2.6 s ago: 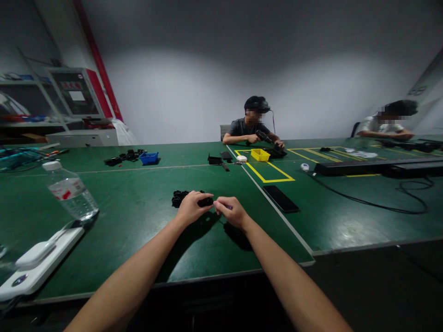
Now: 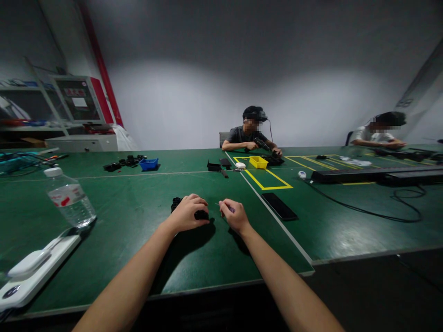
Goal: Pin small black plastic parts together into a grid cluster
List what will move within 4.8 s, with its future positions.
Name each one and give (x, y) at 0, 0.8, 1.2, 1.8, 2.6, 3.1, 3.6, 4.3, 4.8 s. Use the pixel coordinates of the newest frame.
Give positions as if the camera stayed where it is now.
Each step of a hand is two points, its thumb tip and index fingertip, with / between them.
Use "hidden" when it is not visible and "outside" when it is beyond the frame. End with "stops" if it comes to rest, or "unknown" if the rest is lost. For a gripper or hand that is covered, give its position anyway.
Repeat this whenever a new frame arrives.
left hand: (209, 223)/(209, 216) (204, 226)/(205, 219) (204, 227)/(207, 213) (204, 231)/(202, 200) unknown

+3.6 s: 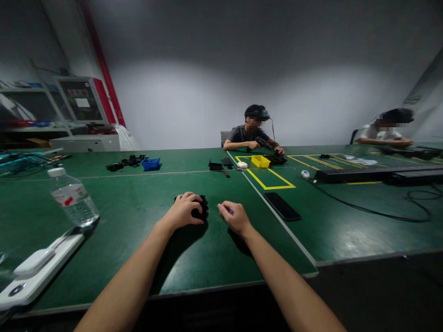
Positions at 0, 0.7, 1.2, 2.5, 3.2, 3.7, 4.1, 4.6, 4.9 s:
small purple-handled screwdriver: (228, 209) (229, 208) (229, 208) (233, 206) (233, 207) (233, 207) (233, 207) (231, 203) (230, 199)
left hand: (203, 224)/(201, 215) (215, 219)/(214, 217) (213, 214)/(215, 210) (208, 215)/(210, 214) (200, 213)/(203, 213) (199, 204)/(198, 205) (175, 198)/(178, 198) (178, 197)/(177, 200) (179, 197)/(178, 201)
right hand: (219, 205)/(222, 216) (221, 203)/(223, 214) (220, 203)/(223, 214) (224, 200)/(225, 212) (224, 201)/(226, 212) (224, 201)/(225, 212) (224, 201)/(225, 212) (225, 200)/(225, 205) (224, 196)/(224, 201)

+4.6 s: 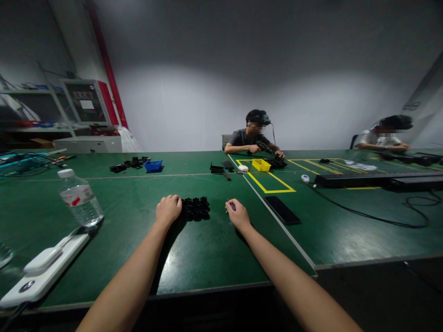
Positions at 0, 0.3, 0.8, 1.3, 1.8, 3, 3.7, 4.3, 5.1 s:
black plastic part: hidden (181, 202) (180, 203) (187, 191) (217, 209) (225, 225) stops
left hand: (180, 199)/(179, 202) (182, 199)/(180, 203) (183, 200)/(180, 206) (188, 195)/(188, 192) (217, 213)/(218, 211) (226, 230)/(227, 218) (222, 222)/(226, 214) (214, 213)/(216, 210) (217, 213)/(217, 215)
right hand: (227, 203)/(226, 207) (225, 198)/(226, 204) (229, 191)/(228, 199) (231, 201)/(232, 200) (234, 206)/(233, 202) (229, 210)/(230, 207) (230, 209)/(228, 206) (227, 205)/(230, 204) (214, 213)/(222, 209)

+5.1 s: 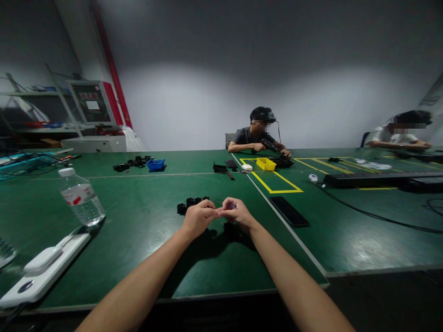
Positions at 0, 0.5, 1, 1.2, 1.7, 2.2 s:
small silver screw: (216, 209) (215, 206) (211, 201) stops
left hand: (220, 214)/(220, 215) (212, 206)/(215, 207) (210, 202)/(210, 202) (211, 203)/(211, 202) (213, 205)/(213, 204) (211, 202)/(212, 200)
right hand: (217, 214)/(225, 210) (224, 197)/(224, 204) (232, 191)/(225, 202) (230, 193)/(224, 202) (227, 195)/(222, 204) (223, 201)/(225, 201)

